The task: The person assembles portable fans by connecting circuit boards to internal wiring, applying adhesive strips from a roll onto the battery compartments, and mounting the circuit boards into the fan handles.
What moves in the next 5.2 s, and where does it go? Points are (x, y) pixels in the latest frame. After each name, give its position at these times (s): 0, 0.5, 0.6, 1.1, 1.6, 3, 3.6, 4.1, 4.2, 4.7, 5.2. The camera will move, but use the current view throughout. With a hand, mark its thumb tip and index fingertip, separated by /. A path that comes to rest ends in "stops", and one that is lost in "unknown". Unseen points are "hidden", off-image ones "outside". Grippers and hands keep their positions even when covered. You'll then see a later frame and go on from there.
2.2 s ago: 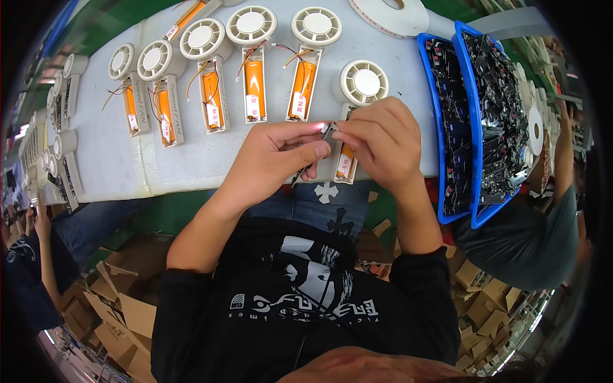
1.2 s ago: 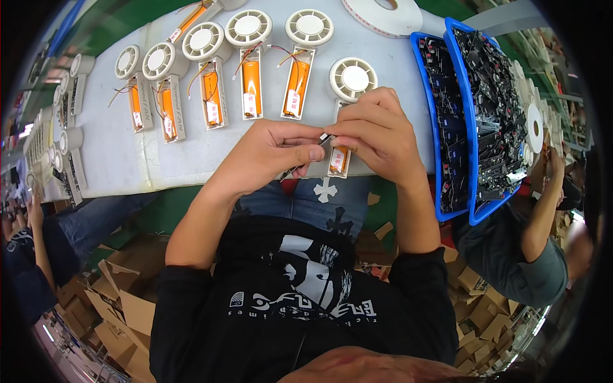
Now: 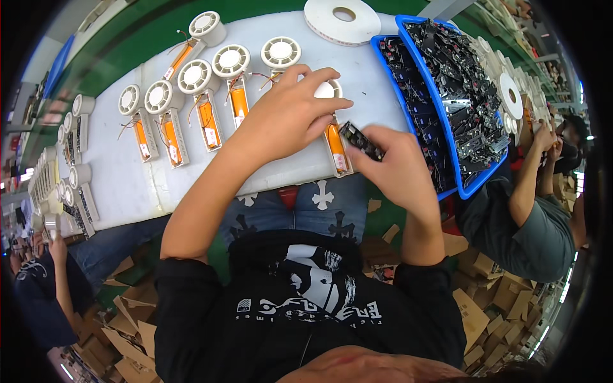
white handheld fan with orange battery: (331, 126) (331, 121) (332, 121) (329, 120) (329, 117) (329, 126) (341, 106) (300, 50) (210, 21) (94, 103) (85, 117)
black circuit board: (364, 143) (342, 155) (343, 155) (349, 140) (337, 139) (333, 156) (343, 133) hidden hidden hidden hidden
left hand: (326, 120)/(347, 106) (327, 117)/(348, 95) (328, 114)/(347, 90) (325, 126)/(329, 72) (320, 125)/(327, 76) (328, 129)/(337, 77) (338, 117)/(347, 81) (186, 158)/(190, 158) (195, 166)/(195, 164) (203, 177)/(199, 174) (202, 197)/(201, 194)
right hand: (354, 153)/(359, 145) (338, 163)/(355, 149) (339, 165)/(355, 148) (338, 148)/(352, 128) (330, 152)/(342, 127) (335, 169)/(343, 128) (331, 140)/(351, 121) (319, 68)/(325, 56) (230, 27)/(239, 16) (95, 124)/(98, 107) (96, 136)/(102, 119)

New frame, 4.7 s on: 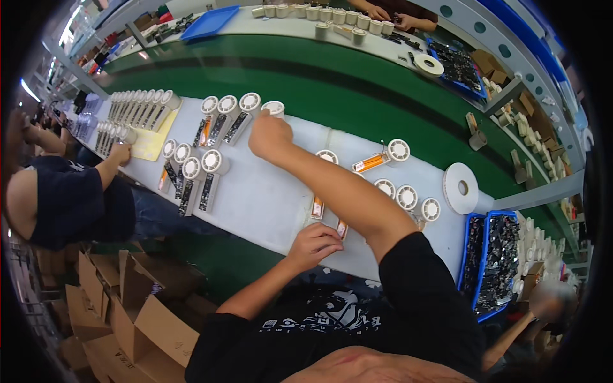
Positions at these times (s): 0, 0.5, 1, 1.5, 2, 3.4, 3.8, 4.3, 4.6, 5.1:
white handheld fan with orange battery: (271, 117) (261, 124) (263, 129) stops
white handheld fan with orange battery: (475, 134) (475, 134) (475, 134) (456, 129) (447, 186) (445, 192) stops
black circuit board: hidden hidden hidden hidden hidden hidden (496, 214) (499, 227) (391, 259) (396, 262)
left hand: (339, 248)/(339, 245) (325, 258)/(326, 256) (272, 265)/(269, 267) (293, 269)/(288, 273) (346, 244)/(348, 238) (403, 285)/(413, 276) (405, 282)/(415, 276) (416, 271)/(421, 262) (403, 257)/(408, 252) (400, 248)/(408, 250)
right hand: (258, 134)/(267, 121) (258, 148)/(270, 137) (460, 143)/(468, 148) (448, 131)/(459, 130) (436, 197)/(453, 186) (492, 244)/(500, 239) (492, 220)/(494, 227) (485, 246)/(484, 254) (413, 283)/(423, 271) (415, 257)/(421, 247)

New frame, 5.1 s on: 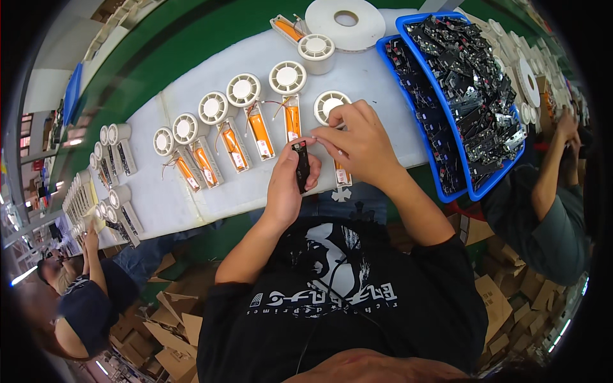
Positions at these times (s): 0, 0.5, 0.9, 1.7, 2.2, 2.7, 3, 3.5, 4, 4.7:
black circuit board: (302, 166) (309, 168) (309, 168) (307, 170) (311, 168) (313, 164) (316, 160) (319, 153) (311, 163) (314, 164)
left hand: (290, 149)/(314, 140) (306, 156)/(317, 140) (311, 158)/(319, 143) (308, 157)/(321, 145) (308, 151)/(322, 142) (311, 148)/(326, 141) (316, 147)/(328, 137) (321, 140)/(332, 135) (316, 152)/(326, 139) (315, 154)/(324, 137)
right hand: (327, 145)/(317, 130) (330, 152)/(326, 142) (330, 153)/(326, 143) (345, 159)/(340, 141) (330, 145)/(331, 134) (331, 146)/(328, 138) (335, 143)/(331, 137) (333, 130)/(332, 125) (334, 143)/(327, 135) (333, 146)/(328, 139)

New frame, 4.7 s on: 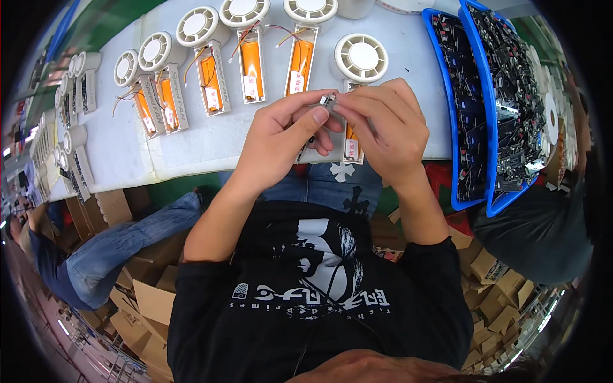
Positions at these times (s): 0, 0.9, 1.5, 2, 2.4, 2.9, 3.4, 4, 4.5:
black circuit board: (314, 124) (315, 130) (313, 133) (314, 141) (318, 133) (402, 133) (404, 121) (381, 137) (373, 132)
left hand: (321, 111)/(335, 94) (324, 113)/(335, 94) (327, 117)/(340, 99) (332, 127)/(344, 114) (328, 120)/(341, 110) (368, 126)/(396, 92) (364, 94)/(391, 70) (354, 87)/(382, 58) (348, 101)/(380, 42)
right hand: (347, 107)/(346, 95) (348, 107)/(349, 99) (347, 109)/(351, 101) (346, 121)/(338, 103) (354, 111)/(345, 100) (396, 145)/(401, 118) (378, 138)/(386, 123) (371, 155)/(390, 133) (361, 140)/(379, 111)

